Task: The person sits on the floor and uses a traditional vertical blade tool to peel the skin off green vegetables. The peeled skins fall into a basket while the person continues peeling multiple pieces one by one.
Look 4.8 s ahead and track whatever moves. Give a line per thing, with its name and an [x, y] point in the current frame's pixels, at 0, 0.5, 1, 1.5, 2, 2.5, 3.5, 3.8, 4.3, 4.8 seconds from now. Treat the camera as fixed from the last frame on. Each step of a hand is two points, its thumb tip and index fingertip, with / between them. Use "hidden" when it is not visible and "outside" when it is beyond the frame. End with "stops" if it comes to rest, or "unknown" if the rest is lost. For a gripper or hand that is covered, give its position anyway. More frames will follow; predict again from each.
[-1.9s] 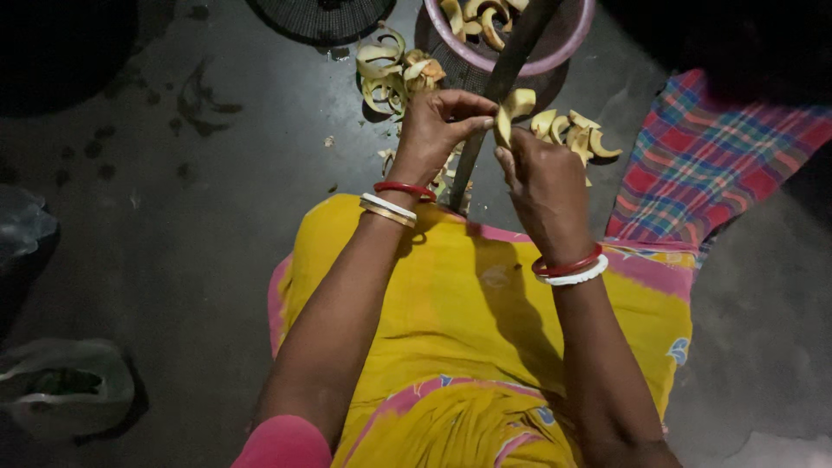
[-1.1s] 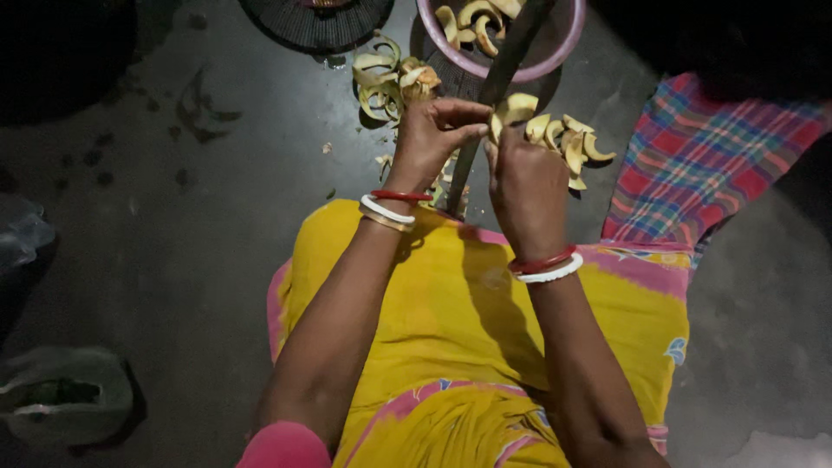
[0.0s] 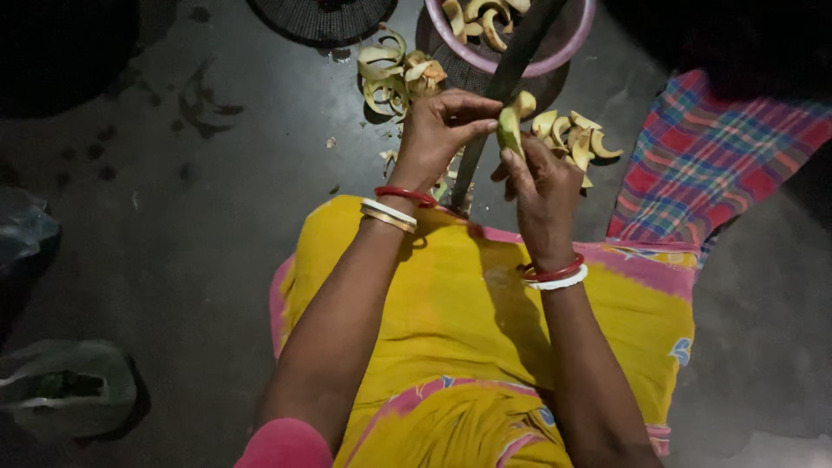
pale green curved vegetable slice: [511, 124] [511, 108] [517, 100] [522, 115] [508, 115] [514, 111] [512, 123] [515, 130] [509, 150] [521, 145]
left hand: [494, 127]/[497, 106] [488, 114]/[491, 95] [493, 113]/[495, 100] [487, 116]/[481, 106] [491, 118]/[492, 98] [493, 117]/[495, 99] [493, 151]/[495, 125] [488, 155]/[492, 135] [485, 134]/[491, 113] [488, 119]/[490, 112]
right hand: [506, 150]/[498, 147] [496, 132]/[499, 132] [497, 127]/[501, 125] [536, 144]/[512, 129] [508, 140]/[499, 134] [502, 138]/[501, 135] [487, 166]/[487, 150] [538, 150]/[529, 127] [511, 174]/[512, 151] [524, 171]/[525, 147]

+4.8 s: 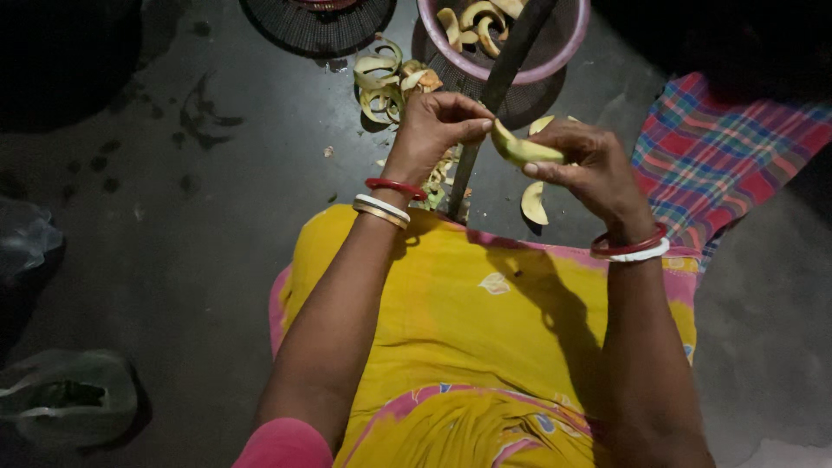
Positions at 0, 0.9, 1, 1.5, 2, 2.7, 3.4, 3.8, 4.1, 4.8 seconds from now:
pale green curved vegetable slice: [520, 148] [517, 142] [516, 141] [513, 137] [505, 133] [524, 146] [527, 135] [526, 132] [520, 141] [511, 146]
right hand: [524, 173]/[524, 150] [515, 157]/[517, 142] [512, 158]/[514, 143] [501, 151]/[509, 147] [490, 148]/[511, 143] [540, 161]/[531, 144] [549, 140]/[535, 138] [549, 133]/[535, 140] [527, 147]/[522, 141] [514, 161]/[513, 150]

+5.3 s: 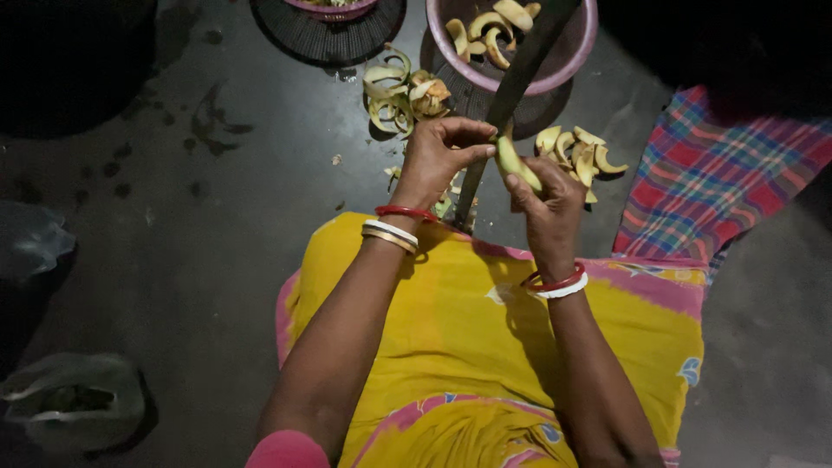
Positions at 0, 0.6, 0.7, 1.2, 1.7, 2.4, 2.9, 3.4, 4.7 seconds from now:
pale green curved vegetable slice: [512, 162] [511, 162] [511, 156] [521, 144] [517, 150] [508, 150] [515, 135] [554, 123] [516, 45]
left hand: [492, 151]/[493, 131] [493, 153]/[495, 131] [491, 149]/[492, 132] [489, 142]/[490, 134] [496, 152]/[496, 136] [492, 139]/[495, 128] [492, 138]/[491, 127] [442, 144]/[434, 145] [446, 155]/[436, 135]
right hand: [508, 175]/[510, 167] [504, 165]/[509, 156] [502, 164]/[511, 160] [533, 154]/[524, 149] [522, 172]/[519, 150] [500, 161]/[509, 149] [519, 143]/[510, 137] [586, 125]/[567, 119] [571, 175]/[577, 171]

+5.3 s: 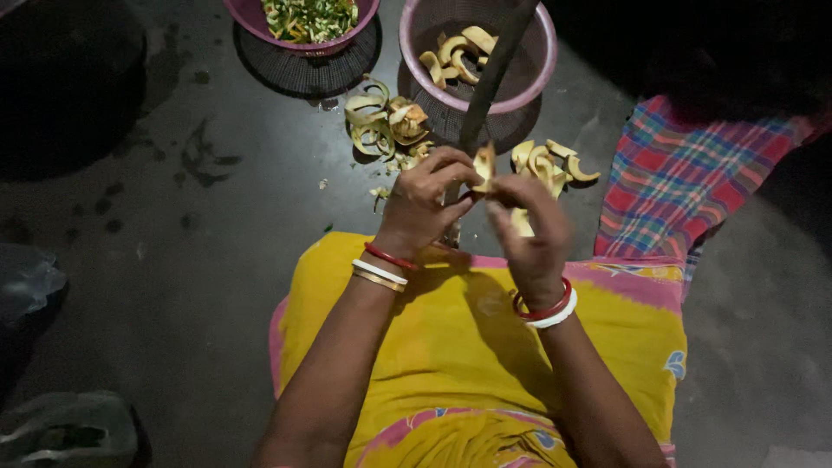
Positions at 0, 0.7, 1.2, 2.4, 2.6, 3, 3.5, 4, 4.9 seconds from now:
green-skinned curved vegetable slice: [484, 169] [472, 158] [477, 151] [456, 164] [458, 163] [467, 162] [459, 162] [472, 162] [481, 155]
left hand: [475, 202]/[477, 179] [471, 174]/[474, 136] [469, 159]/[476, 135] [463, 158]/[459, 138] [463, 158]/[459, 121] stops
right hand: [494, 197]/[500, 181] [494, 120]/[486, 126] [501, 115]/[481, 112] [484, 139]/[472, 151] [485, 132]/[473, 141] [456, 155]/[468, 143] [429, 159]/[449, 142] [454, 172]/[464, 138] [470, 181]/[471, 116]

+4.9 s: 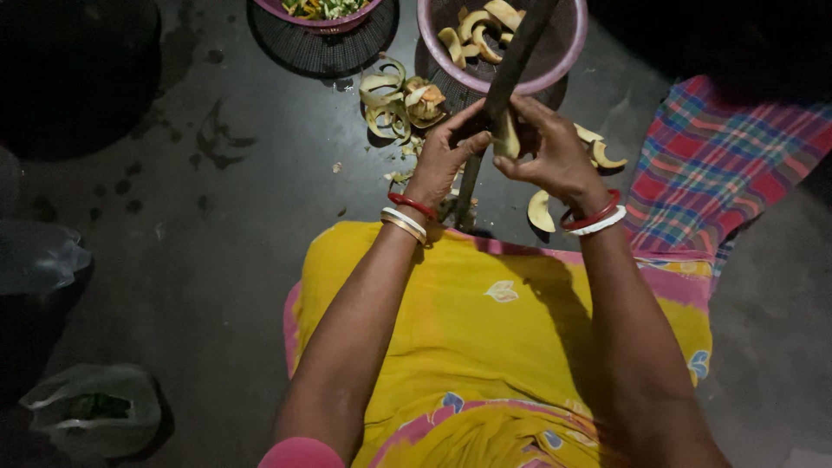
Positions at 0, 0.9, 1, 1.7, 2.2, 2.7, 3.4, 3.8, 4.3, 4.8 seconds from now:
green-skinned curved vegetable slice: [507, 138] [508, 118] [513, 110] [511, 159] [494, 173] [492, 168] [506, 158] [507, 155] [498, 156] [498, 145]
left hand: [491, 138]/[487, 100] [489, 137]/[487, 102] [490, 138]/[486, 102] [460, 129]/[463, 122] [485, 165]/[488, 146] [475, 143]/[473, 121] [485, 140]/[485, 132] [485, 139]/[487, 133] [486, 149]/[487, 133] [487, 150]/[488, 131]
right hand: [494, 164]/[499, 97] [505, 102]/[503, 85] [512, 104]/[511, 85] [520, 158]/[521, 125] [504, 169]/[501, 146] [497, 186]/[493, 163] [516, 173]/[515, 157] [514, 168]/[514, 159] [495, 175]/[497, 171] [489, 164]/[494, 161]

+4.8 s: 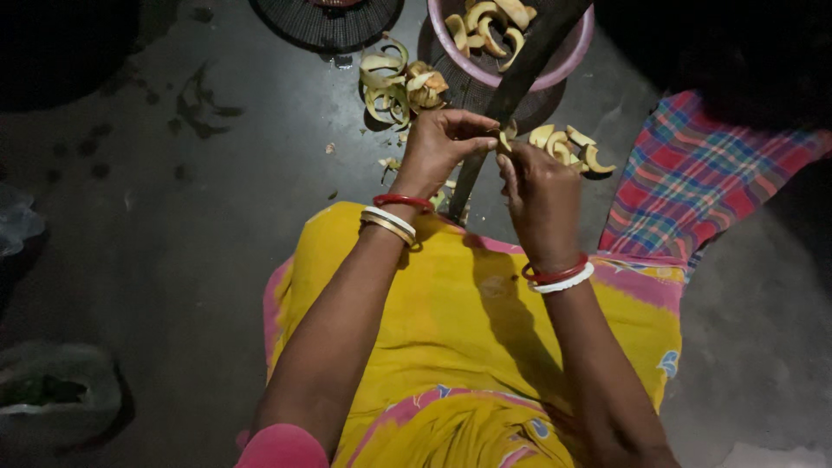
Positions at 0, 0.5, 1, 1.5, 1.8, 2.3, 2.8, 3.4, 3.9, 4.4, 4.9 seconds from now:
left hand: [492, 144]/[494, 125] [490, 138]/[490, 126] [486, 135]/[487, 128] [485, 124]/[485, 104] [486, 119]/[490, 113] [489, 135]/[492, 129] [488, 131]/[488, 122] [487, 134]/[488, 119] [484, 135]/[485, 115] [488, 142]/[492, 120] [494, 140]/[496, 126]
right hand: [497, 158]/[502, 155] [491, 149]/[498, 148] [495, 140]/[493, 137] [544, 153]/[528, 143] [528, 158]/[519, 139] [540, 157]/[530, 148] [521, 157]/[514, 149] [513, 156]/[508, 146] [501, 150]/[498, 144] [508, 159]/[505, 143] [509, 158]/[513, 141]

